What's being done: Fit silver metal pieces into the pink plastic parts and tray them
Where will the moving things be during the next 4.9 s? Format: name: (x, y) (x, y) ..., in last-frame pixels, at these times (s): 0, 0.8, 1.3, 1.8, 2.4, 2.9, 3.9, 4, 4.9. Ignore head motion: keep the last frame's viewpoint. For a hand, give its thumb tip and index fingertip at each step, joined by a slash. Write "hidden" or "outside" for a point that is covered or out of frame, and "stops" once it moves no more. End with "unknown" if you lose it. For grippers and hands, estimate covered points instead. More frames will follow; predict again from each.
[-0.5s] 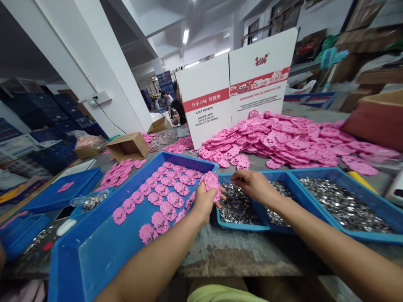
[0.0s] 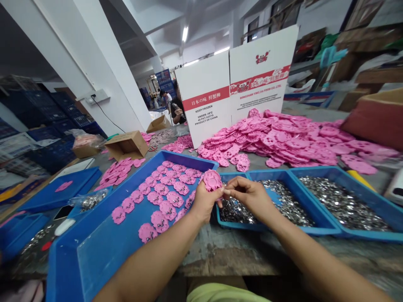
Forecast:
pink plastic part: (212, 182) (214, 183) (216, 185) (216, 183) (220, 181) (222, 182) (217, 183) (217, 182) (225, 192)
small silver metal piece: (224, 191) (226, 193) (228, 193) (232, 186) (227, 187) (226, 186) hidden hidden hidden
left hand: (230, 187)/(219, 183) (230, 190)/(219, 185) (231, 193)/(221, 186) (220, 178)/(220, 180) (228, 187)/(218, 162) (235, 193)/(222, 170) (224, 190)/(220, 170) (225, 190)/(220, 170) (235, 200)/(233, 185)
right hand: (221, 189)/(229, 193) (223, 191)/(227, 192) (223, 192)/(232, 191) (231, 185)/(234, 191) (227, 183)/(230, 192) (225, 183)/(230, 191) (280, 180)/(286, 180) (289, 182)/(295, 182) (285, 200)/(281, 202)

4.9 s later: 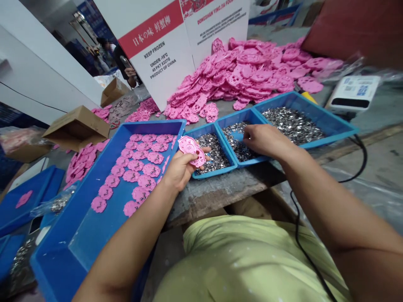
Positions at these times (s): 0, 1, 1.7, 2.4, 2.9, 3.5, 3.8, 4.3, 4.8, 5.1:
pink plastic part: (191, 151) (187, 151) (185, 151) (183, 150) (182, 149) (188, 148) (196, 146) stops
small silver metal piece: hidden (202, 155) (201, 152) (198, 151) (203, 150) (200, 143) (203, 146) stops
left hand: (201, 156)/(199, 141) (207, 153)/(196, 146) (206, 150)/(191, 137) (202, 151)/(191, 141) (202, 150)/(191, 142) (203, 156)/(192, 143) (209, 157)/(197, 138) (208, 155)/(201, 134) stops
right hand: (247, 140)/(244, 142) (198, 153)/(203, 154) (199, 150)/(201, 151) (200, 150)/(192, 150) (199, 150)/(195, 148) (199, 145)/(205, 149) (203, 147)/(206, 151) stops

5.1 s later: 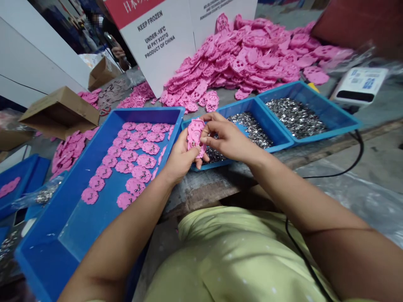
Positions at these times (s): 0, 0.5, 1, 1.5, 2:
left hand: (209, 148)/(201, 124) (205, 141)/(197, 131) (202, 141)/(194, 133) stops
right hand: (201, 139)/(205, 141) (245, 106)/(241, 105) (290, 115)/(286, 117) (293, 110)/(289, 114) (301, 102)/(296, 103)

